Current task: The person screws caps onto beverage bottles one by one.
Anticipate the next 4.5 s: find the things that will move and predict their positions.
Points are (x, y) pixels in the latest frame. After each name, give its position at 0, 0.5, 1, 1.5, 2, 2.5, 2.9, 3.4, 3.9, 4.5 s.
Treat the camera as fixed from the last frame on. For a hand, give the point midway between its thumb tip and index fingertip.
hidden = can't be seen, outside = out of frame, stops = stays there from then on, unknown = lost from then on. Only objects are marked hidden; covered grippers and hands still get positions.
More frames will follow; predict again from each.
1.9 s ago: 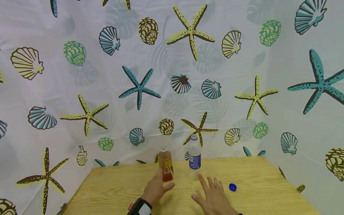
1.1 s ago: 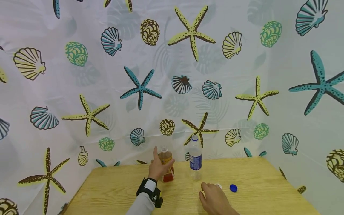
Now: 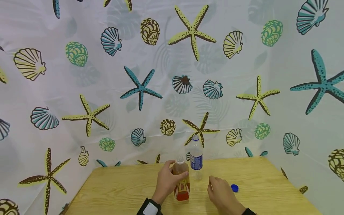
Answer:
amber tea bottle: (181, 180) (188, 190) stops
white bottle cap: hidden hidden hidden (218, 186) (214, 178) (202, 159) (197, 158) (192, 162) (187, 168) (186, 169)
left hand: (182, 164) (190, 173) (192, 174) (191, 175) (191, 175) (191, 177) stops
right hand: (209, 182) (214, 173) (214, 176) (215, 183) (211, 176) (201, 158) (194, 156) (191, 162) (186, 166) (186, 167)

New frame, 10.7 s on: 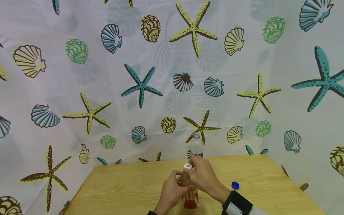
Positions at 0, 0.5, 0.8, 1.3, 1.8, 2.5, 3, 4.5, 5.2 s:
amber tea bottle: (189, 188) (186, 185) (185, 183) (145, 161) (115, 168) stops
white bottle cap: (188, 166) (185, 164) (184, 162) (143, 143) (111, 150) stops
left hand: (191, 176) (187, 174) (184, 172) (145, 153) (116, 159) (113, 162) unknown
right hand: (186, 165) (191, 162) (195, 165) (197, 167) (198, 170) (200, 173) (200, 174) (197, 140) (194, 140)

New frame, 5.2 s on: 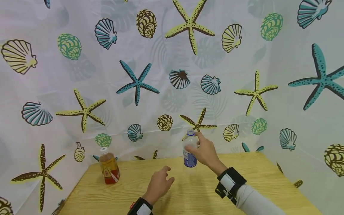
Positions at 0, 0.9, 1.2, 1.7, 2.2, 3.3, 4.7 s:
clear water bottle with blue label: (190, 155) (186, 181) stops
left hand: (173, 171) (172, 171) (173, 170) (177, 170) (186, 161) (187, 165) (186, 164)
right hand: (190, 138) (183, 164) (184, 165) (187, 172) (195, 183) (203, 165) (223, 177)

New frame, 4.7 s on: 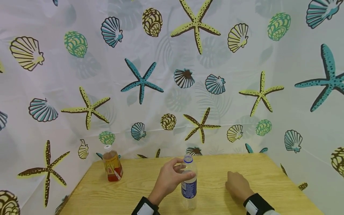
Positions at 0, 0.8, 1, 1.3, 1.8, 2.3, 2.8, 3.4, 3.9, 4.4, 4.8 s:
blue bottle cap: hidden (203, 159) (198, 157) (193, 152) (187, 157) stops
right hand: (227, 177) (201, 154) (198, 151) (193, 148) (186, 153) (186, 155) (187, 154) (187, 154) (187, 154) (186, 155) (185, 152)

